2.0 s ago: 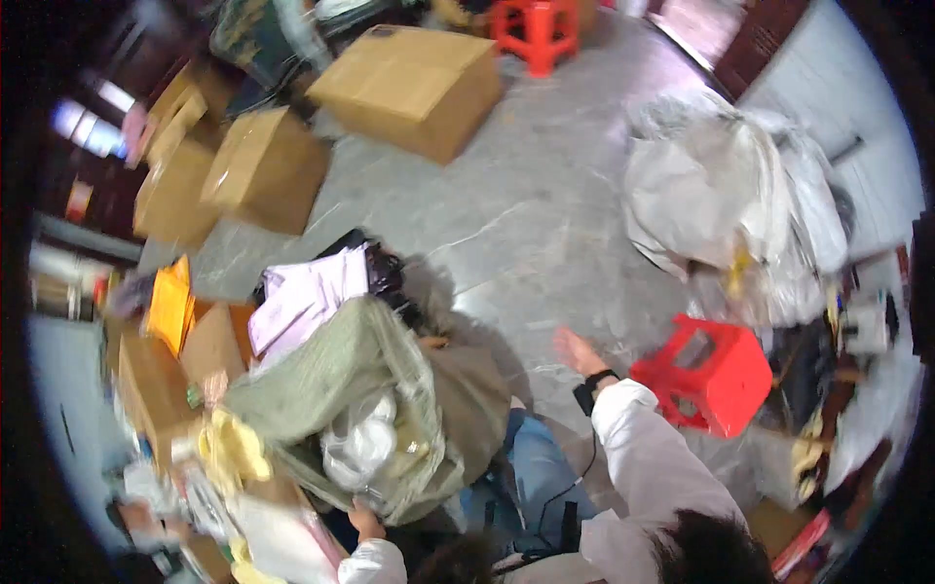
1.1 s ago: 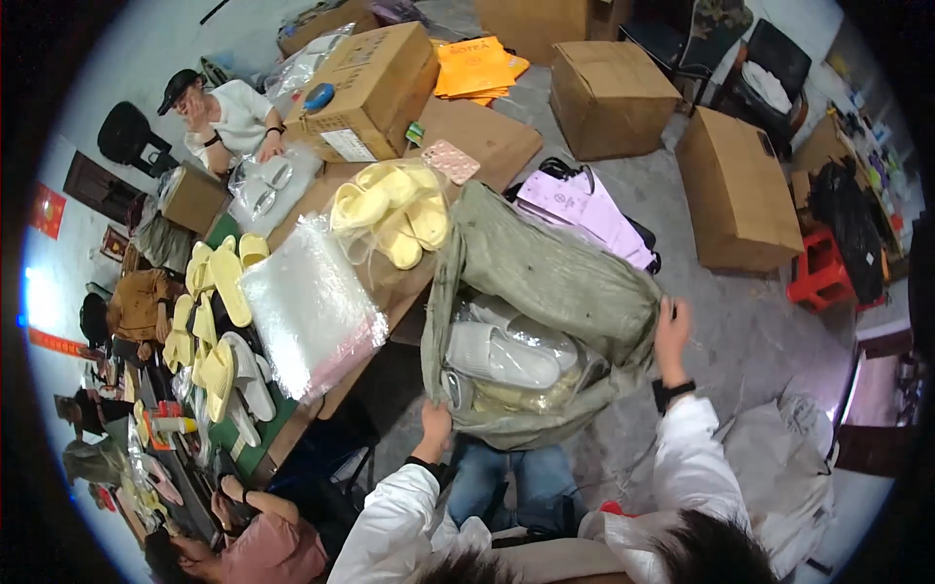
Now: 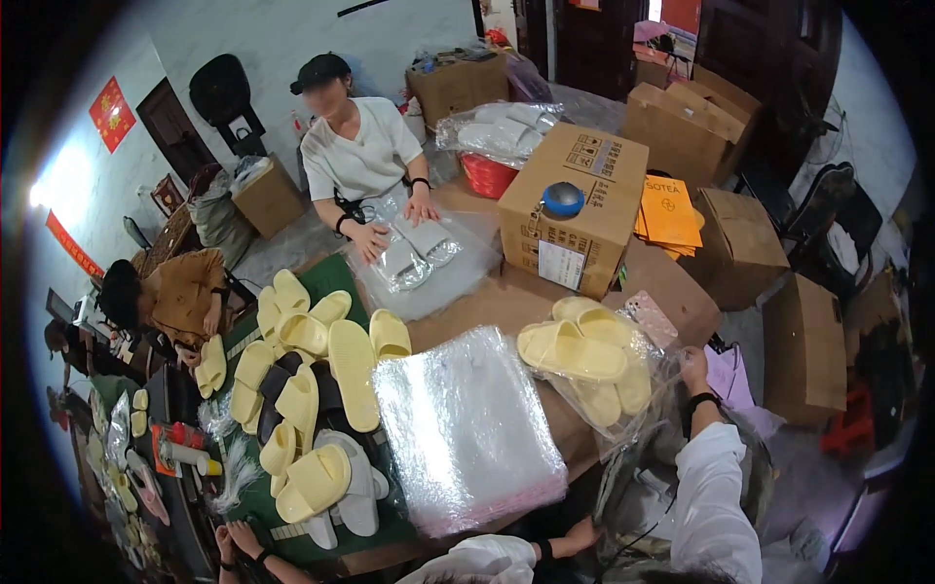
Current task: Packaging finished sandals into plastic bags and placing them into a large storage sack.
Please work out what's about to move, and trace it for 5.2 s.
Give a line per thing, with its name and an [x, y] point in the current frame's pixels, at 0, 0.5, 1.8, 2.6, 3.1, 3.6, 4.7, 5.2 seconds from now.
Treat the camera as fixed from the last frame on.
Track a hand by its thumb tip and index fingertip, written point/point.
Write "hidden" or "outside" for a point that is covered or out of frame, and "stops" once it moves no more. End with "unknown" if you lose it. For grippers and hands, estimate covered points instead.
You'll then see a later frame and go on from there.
large green woven sack: [665, 474] [674, 467] [674, 482] [679, 480] [644, 502] [651, 493] [654, 469] [654, 469]
bagged pair of yellow sandals: [576, 343] [553, 347] [621, 505] [610, 530] [610, 530] hidden hidden hidden
bagged pair of yellow sandals: [614, 387] [614, 387] [614, 387] [596, 365] [617, 406] [642, 519] [608, 503] [593, 532]
left hand: [601, 524]/[591, 515] [592, 529]/[578, 541] [597, 533]/[593, 527] [579, 557]/[581, 552] [576, 550]/[578, 546] [591, 537]/[595, 517] [464, 529]/[472, 512] [285, 470]/[266, 468]
right hand: [677, 355]/[679, 349] [575, 390]/[584, 360] [615, 535]/[613, 526] [587, 408]/[594, 399] [697, 431]/[694, 423] [651, 525]/[656, 516] [612, 503]/[609, 492] [536, 466]/[532, 466]

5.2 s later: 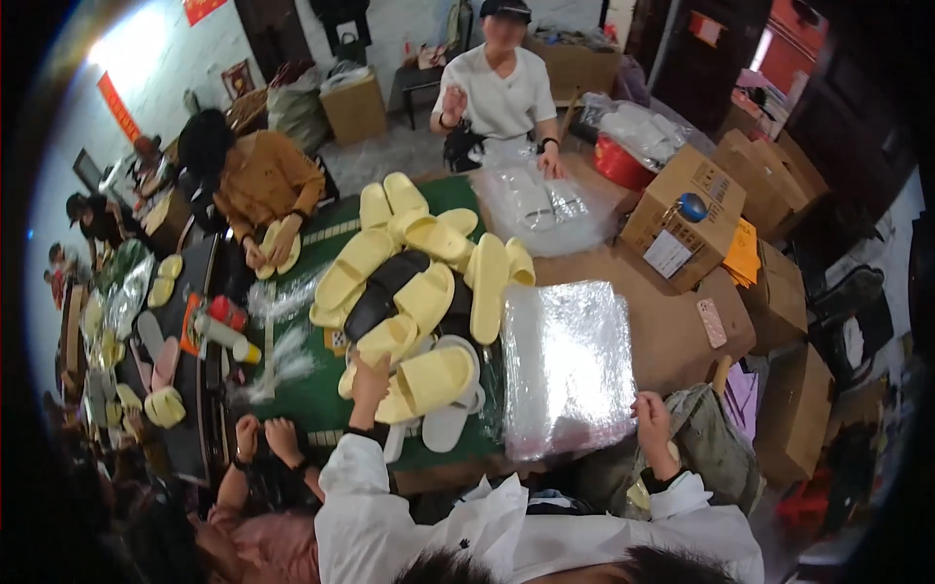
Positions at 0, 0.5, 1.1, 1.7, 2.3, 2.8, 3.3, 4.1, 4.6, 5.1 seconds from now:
pair of yellow sandals: [406, 372] [404, 368] [500, 359] [594, 353] [592, 356] [589, 362] [603, 400] [605, 414] [608, 444] [623, 416]
left hand: [385, 358]/[354, 351] [390, 367]/[388, 362] [514, 374]/[493, 347] [592, 380]/[590, 379] [565, 454]/[557, 436] [552, 452]/[559, 441] [556, 440]/[570, 423] [548, 422]/[554, 413] [562, 405]/[571, 371] [567, 415]/[587, 388]
right hand: [644, 398]/[639, 398] [587, 417]/[581, 417] [561, 432]/[566, 393] [634, 363]/[646, 339] [590, 377]/[593, 366] [581, 373]/[587, 367] [617, 406]/[614, 395] [626, 426]/[618, 416] [629, 448]/[618, 444] [622, 432]/[626, 429]

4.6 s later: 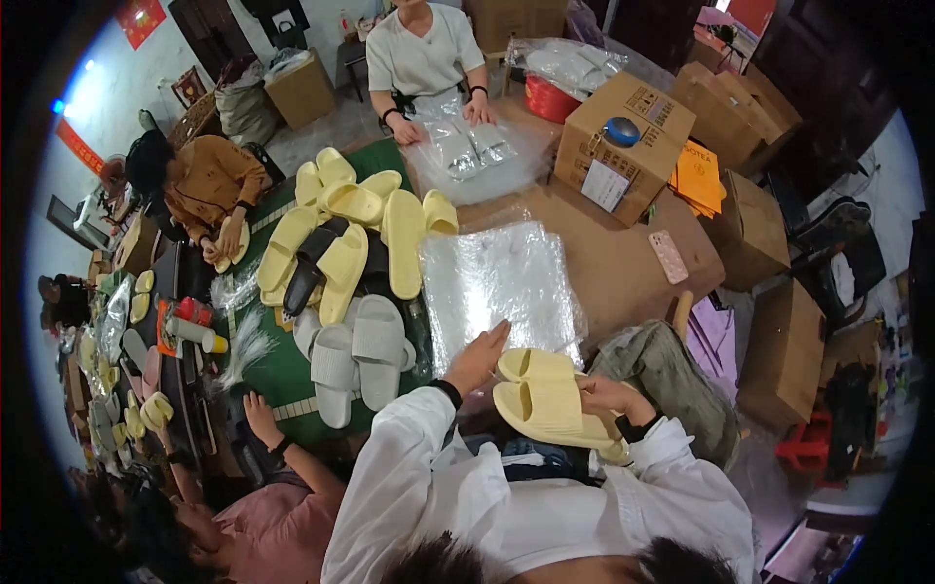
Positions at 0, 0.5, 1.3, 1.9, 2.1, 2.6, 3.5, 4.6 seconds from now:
pair of yellow sandals: [555, 399] [574, 367] [540, 331] [530, 332] [526, 290] [559, 311] [612, 278] [612, 278]
clear plastic bag: [500, 304] [499, 310] [521, 309] [519, 315] [521, 306] [558, 323] [618, 296] [618, 296]
pair of black sandals: hidden [339, 296] [339, 296] [339, 296] [339, 296] [339, 296] [336, 311] [524, 315]
left hand: [501, 360]/[505, 324] [503, 370]/[520, 340] [532, 412]/[549, 395] [504, 375]/[489, 333] [506, 380]/[499, 337] [578, 386]/[583, 355] [362, 306]/[306, 288] [515, 338]/[501, 317]
right hand: [571, 403]/[560, 398] [567, 385]/[573, 382] [529, 366]/[536, 355] [529, 342]/[534, 338] [526, 313]/[533, 301] [598, 347]/[563, 358] [595, 356]/[606, 347] [559, 334]/[585, 305]

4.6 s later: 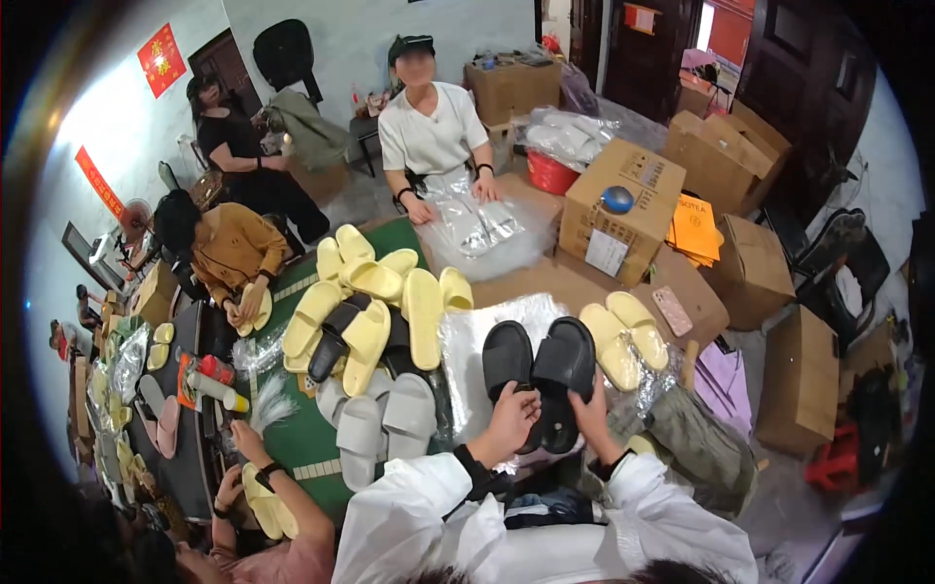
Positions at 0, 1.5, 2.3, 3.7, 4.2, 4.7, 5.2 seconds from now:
pair of black sandals: [539, 377] [591, 443] [567, 459] [564, 439] [579, 421] [578, 425] [549, 378]
clear plastic bag: hidden [506, 372] [514, 370] [512, 374] [513, 375] [521, 370] [543, 371]
left hand: [531, 398]/[518, 380] [513, 461]/[526, 439] [516, 425]/[521, 409] [514, 392]/[516, 386] [521, 403]/[523, 381] [530, 415]/[532, 393] [550, 451]/[566, 427]
right hand: [572, 392]/[595, 364] [607, 442]/[597, 435] [589, 460]/[577, 453] [585, 440]/[577, 433] [592, 422]/[595, 422] [572, 440]/[581, 438] [540, 415]/[548, 404]

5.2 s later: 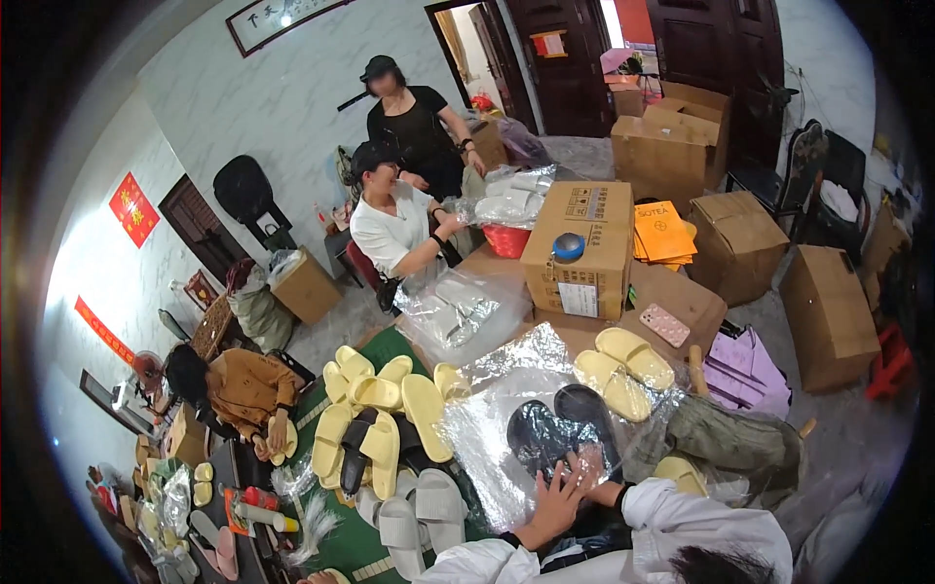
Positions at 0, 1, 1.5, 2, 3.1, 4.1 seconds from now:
pair of black sandals: [562, 434] [582, 432] [611, 376] stops
clear plastic bag: [552, 431] [582, 443] [626, 387] stops
pair of yellow sandals: [356, 447] [356, 447] [356, 447] [381, 434] [365, 439] [549, 436]
left hand: [579, 502]/[586, 477] [590, 441]/[582, 414] [415, 485]/[395, 478] [403, 435]/[372, 440] [362, 439]/[358, 432] [530, 447]/[539, 454]
right hand: [560, 472]/[566, 459] [608, 383]/[600, 372] [656, 366]/[659, 355] [540, 483]/[534, 460] [543, 499]/[538, 490] [586, 417]/[591, 393]

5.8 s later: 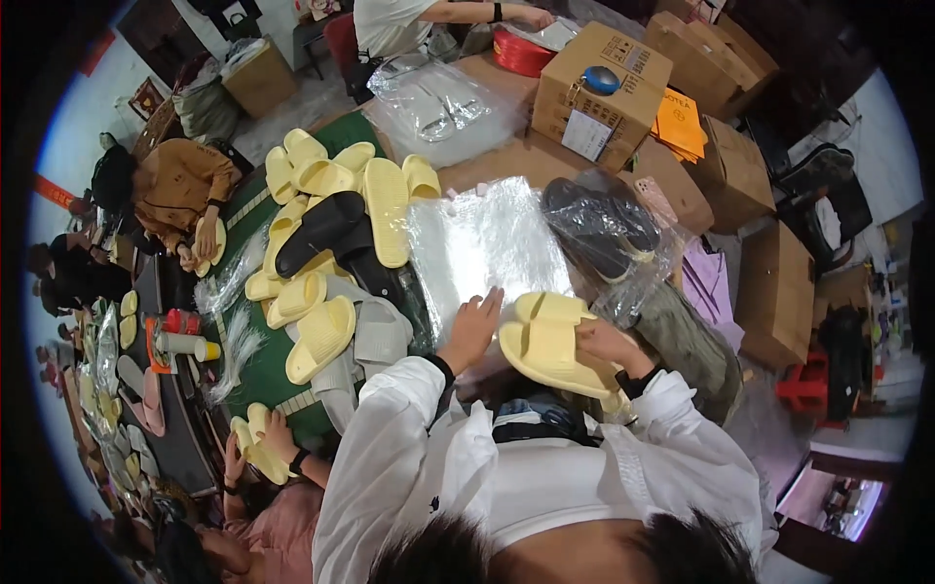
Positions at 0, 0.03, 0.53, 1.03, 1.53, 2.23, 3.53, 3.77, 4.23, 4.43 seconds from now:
pair of yellow sandals: [562, 345] [562, 338] [525, 304] [508, 274] [536, 273] [579, 140] [579, 174] stops
clear plastic bag: [489, 263] [491, 264] [507, 285] [504, 278] [531, 295] [597, 153] [599, 183] stops
pair of yellow sandals: [310, 321] [310, 321] [310, 321] [310, 321] [310, 321] [310, 321] [299, 323] [309, 320] [480, 265] [508, 278]
left hand: [485, 322]/[497, 292] [488, 321]/[500, 291] [515, 356]/[542, 321] [536, 316]/[543, 260] [532, 307]/[560, 273] [533, 324]/[540, 297] [310, 309]/[298, 300] [315, 319]/[310, 308] [467, 264]/[474, 262] [509, 285]/[512, 282]
right hand: [576, 349]/[571, 347] [573, 342]/[571, 340] [525, 320]/[529, 311] [532, 316]/[527, 291] [560, 297]/[562, 288] [650, 160]/[641, 139] [482, 347]/[478, 336] [482, 352]/[477, 335] [523, 295]/[537, 264] [554, 269]/[561, 242]

